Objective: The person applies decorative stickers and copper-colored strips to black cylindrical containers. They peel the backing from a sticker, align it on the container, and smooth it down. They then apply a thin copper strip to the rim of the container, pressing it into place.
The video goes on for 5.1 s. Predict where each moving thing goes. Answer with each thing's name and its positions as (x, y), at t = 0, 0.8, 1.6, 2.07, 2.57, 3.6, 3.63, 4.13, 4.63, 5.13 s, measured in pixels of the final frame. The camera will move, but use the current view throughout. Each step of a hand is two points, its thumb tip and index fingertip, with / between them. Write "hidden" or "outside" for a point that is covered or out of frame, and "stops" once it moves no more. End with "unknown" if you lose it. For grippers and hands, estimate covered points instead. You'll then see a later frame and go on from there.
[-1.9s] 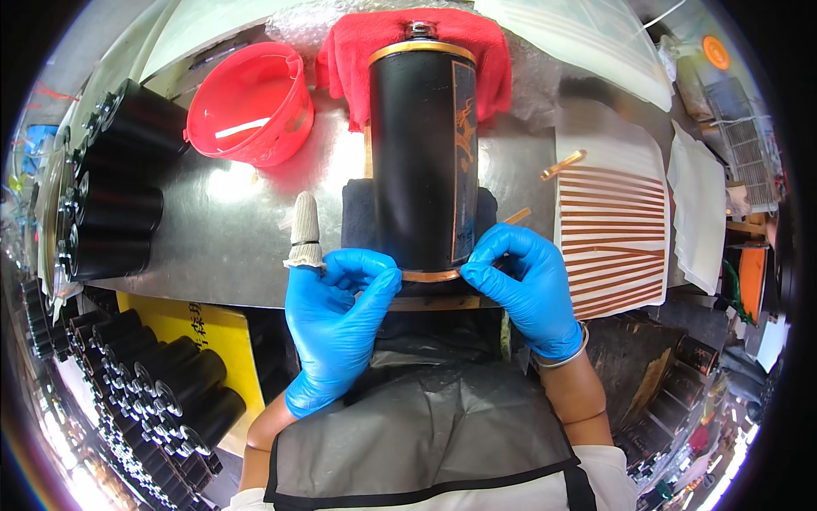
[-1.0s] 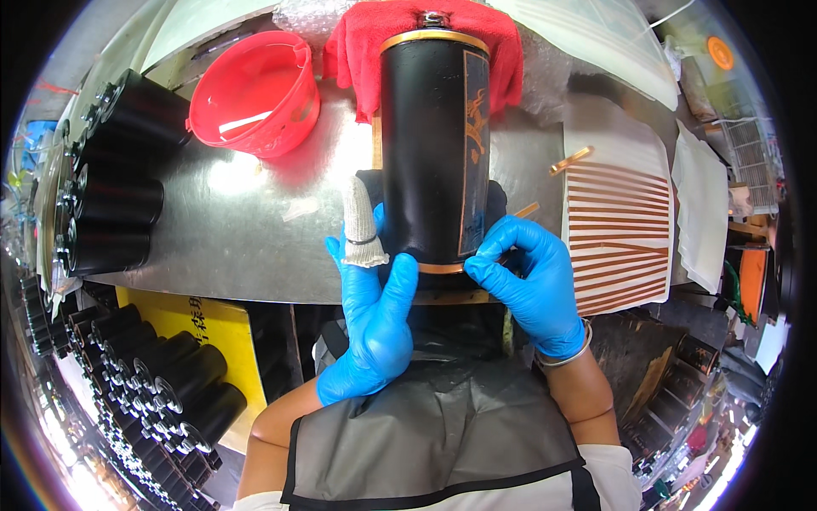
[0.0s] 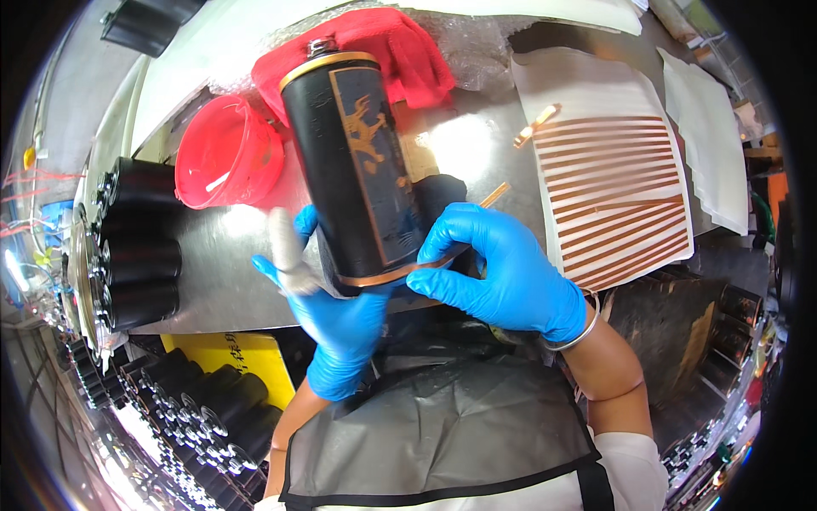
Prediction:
thin copper strip: (398, 273) (410, 271) (399, 277) (398, 274) (397, 278) (394, 277) (394, 278) (398, 277) (383, 279) (395, 277)
left hand: (404, 267)/(299, 216) (378, 275)/(362, 258) (364, 282)/(342, 261) (404, 263)/(304, 210) (350, 278)/(332, 257) (356, 273)/(332, 250) (351, 274)/(335, 256) (353, 279)/(337, 269) (411, 270)/(356, 237) (377, 271)/(313, 230)
right hand: (419, 273)/(434, 262) (428, 260)/(440, 252) (429, 267)/(445, 260) (436, 264)/(447, 258) (434, 267)/(450, 261) (433, 263)/(446, 255) (432, 262)/(445, 254) (438, 256)/(449, 251) (436, 254)/(448, 246) (431, 260)/(448, 256)

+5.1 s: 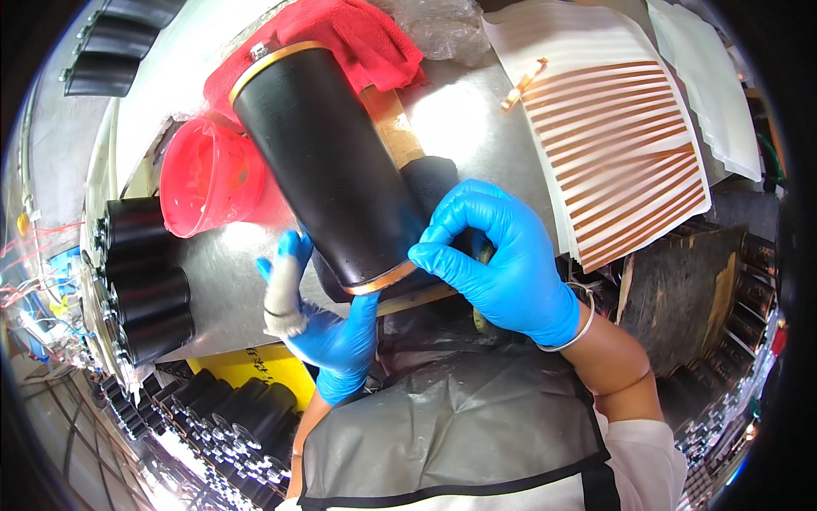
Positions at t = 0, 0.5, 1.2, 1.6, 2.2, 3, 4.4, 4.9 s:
black bottle with copper trim: (327, 166) (324, 164) (324, 161) (326, 161) (321, 164) (318, 144) (320, 170) (329, 172)
thin copper strip: (386, 278) (425, 247) (393, 272) (399, 267) (356, 285) (380, 275) (363, 278) (383, 275)
green scraper card: (481, 319) (479, 309) hidden hidden hidden (427, 271) (444, 277) (403, 105)
left hand: (369, 272)/(292, 243) (400, 261)/(304, 233) (375, 285)/(273, 203) (370, 261)/(265, 207) (398, 259)/(268, 190) (392, 264)/(384, 183) (348, 257)/(236, 258) (379, 277)/(295, 236)
right hand: (420, 255)/(438, 248) (445, 211)/(458, 201) (417, 248)/(416, 186) (412, 252)/(417, 183) (414, 246)/(411, 188) (425, 259)/(446, 243) (428, 278)/(449, 263) outside/(355, 31)

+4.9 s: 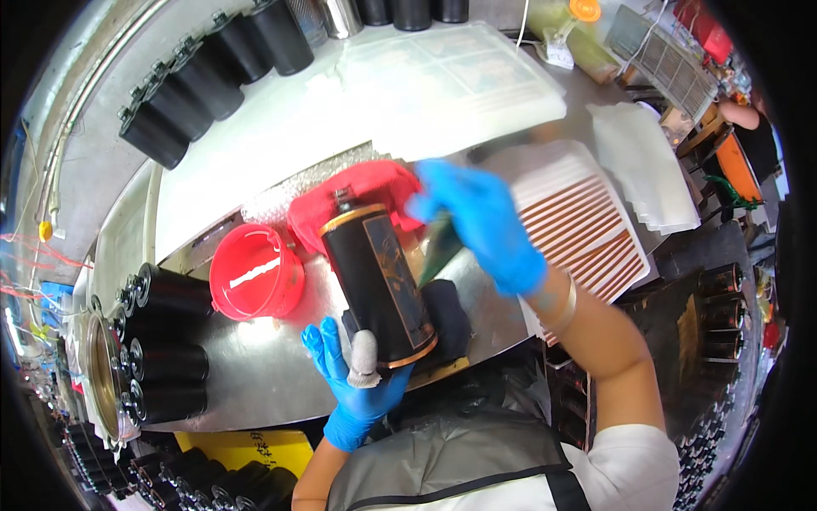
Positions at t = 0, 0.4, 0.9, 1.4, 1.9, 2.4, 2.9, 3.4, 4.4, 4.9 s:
black bottle with copper trim: (378, 284) (385, 304) (682, 382) (706, 365) (710, 364) hidden hidden hidden hidden hidden
black bottle: (211, 80) (211, 80) (211, 80) (211, 80) (211, 80) (211, 80) (206, 84) (196, 104) (383, 271) (377, 276)
thin copper strip: (414, 355) (406, 379) hidden hidden hidden hidden hidden hidden hidden hidden
green scraper card: (440, 248) (423, 220) (680, 424) (709, 381) (714, 378) (704, 339) (679, 279) (618, 188) (577, 151) (575, 137)
left hand: (406, 360)/(357, 325) (408, 325)/(335, 293) (423, 317)/(334, 261) (418, 305)/(356, 279) (422, 291)/(396, 265) (396, 235)/(406, 196) (182, 61)/(180, 56) (149, 91)/(142, 93) (389, 293)/(326, 245) (393, 292)/(334, 245)
right hand: (433, 171)/(412, 195) (346, 222)/(358, 214) (711, 375)/(708, 375) (728, 354)/(726, 365) (732, 356)/(731, 364) (740, 293)/(740, 287) (739, 272)/(739, 263) (593, 138)/(608, 159) (565, 107)/(572, 111) (568, 103)/(573, 106)

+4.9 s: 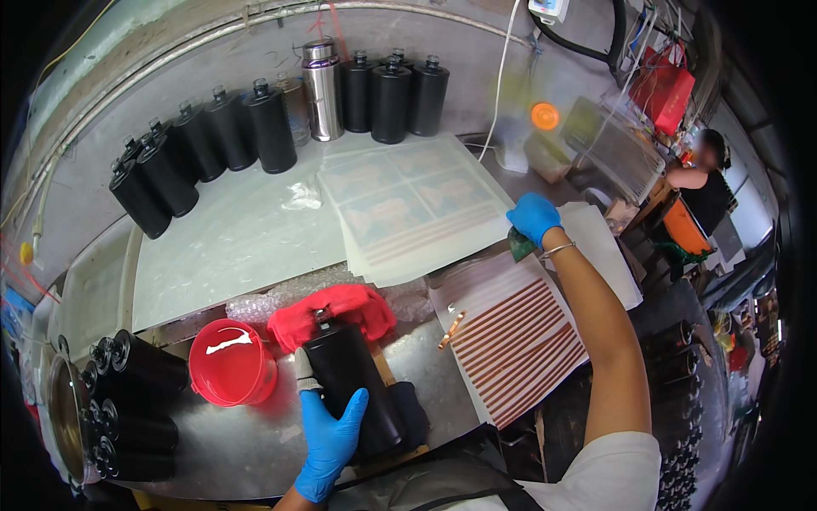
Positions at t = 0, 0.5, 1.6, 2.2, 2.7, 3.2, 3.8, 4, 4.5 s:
green scraper card: (520, 244) (518, 246) (441, 263) (458, 212) (614, 283) (496, 216) (493, 193) (490, 195) (448, 361)
translucent white cover sheet: (411, 204) (410, 205) (394, 184) (397, 172) (579, 249) (585, 253) stops
black and copper decorative sticker: hidden hidden (459, 189) (459, 189) (459, 189) (459, 189) (448, 191) (447, 191) (381, 389)
right hand: (515, 214)/(520, 215) (512, 219)/(518, 214) (411, 219)/(416, 212) (438, 168)/(443, 169) (602, 255)/(612, 228) (477, 189)/(490, 189) (473, 180)/(485, 175) (478, 161)/(485, 155) (389, 324)/(381, 317)

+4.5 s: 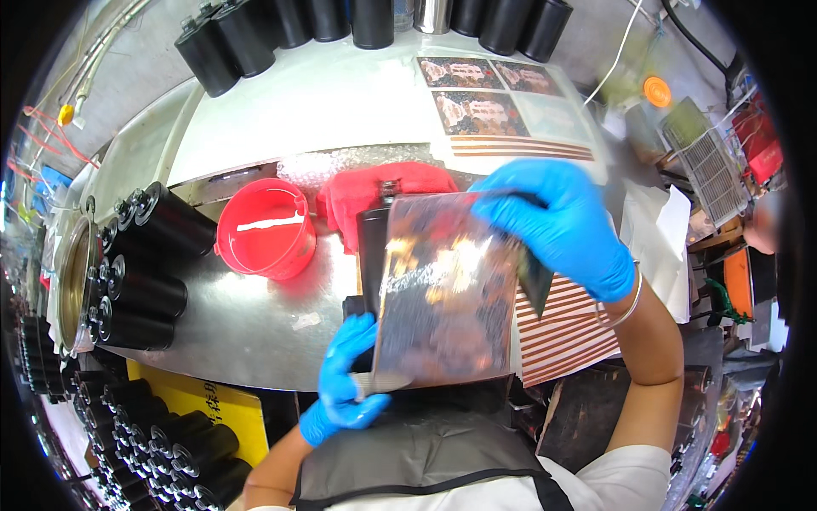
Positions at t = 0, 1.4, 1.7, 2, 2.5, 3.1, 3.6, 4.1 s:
black bottle: (373, 249) (373, 249) (373, 249) (373, 249) (373, 249) (373, 249) (405, 279) (404, 275)
green scraper card: (535, 281) (464, 293) (480, 327) (485, 370) (479, 375) (482, 375) (467, 301) hidden
black and copper decorative sticker: (447, 289) (401, 277) (400, 279) (404, 282) (402, 285) (402, 285) (405, 284) (409, 285)
left hand: (385, 376)/(381, 342) (365, 237)/(362, 237) (381, 276)/(369, 259) (374, 333)/(361, 299) (382, 338)/(366, 301) (375, 337)/(356, 294) (372, 271)/(362, 223) (401, 333)/(379, 259)
right hand: (483, 212)/(475, 202) (435, 228)/(431, 229) (431, 274)/(441, 275) (438, 330)/(442, 335) (442, 336)/(445, 337) (442, 339)/(446, 327) (440, 240)/(419, 240) (439, 356)/(432, 298)

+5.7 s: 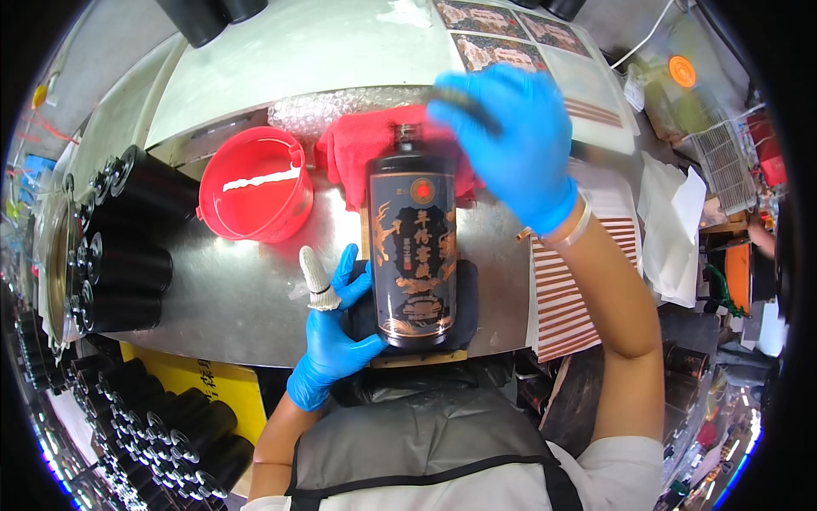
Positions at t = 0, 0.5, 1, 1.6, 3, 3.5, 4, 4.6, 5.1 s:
black bottle: (414, 243) (408, 246) (404, 246) (393, 244) (403, 247) (426, 247) stops
thin copper strip: (525, 233) (525, 233) (525, 233) (525, 233) (534, 222) (547, 206) (503, 265) (453, 268) (423, 263)
green scraper card: (462, 107) (475, 188) (468, 332) (437, 264) (584, 244) (603, 260) (587, 324) (548, 362) (549, 356)
black and copper decorative sticker: (414, 253) (408, 253) (400, 252) (387, 252) (399, 258) (433, 252) stops
left hand: (391, 335)/(374, 270) (396, 333)/(368, 260) (384, 317)/(359, 271) (382, 318)/(358, 270) (387, 329)/(329, 268) (425, 363)/(324, 263) (506, 307)/(429, 187) (437, 266)/(359, 162) (402, 254)/(340, 167)
right hand: (442, 134)/(438, 108) (447, 188)/(452, 177) (481, 350)/(472, 357) (454, 289)/(440, 281) (549, 213)/(551, 203) (562, 209)/(559, 212) (532, 266)/(517, 254) (484, 294)/(480, 288) (481, 299)/(466, 281)

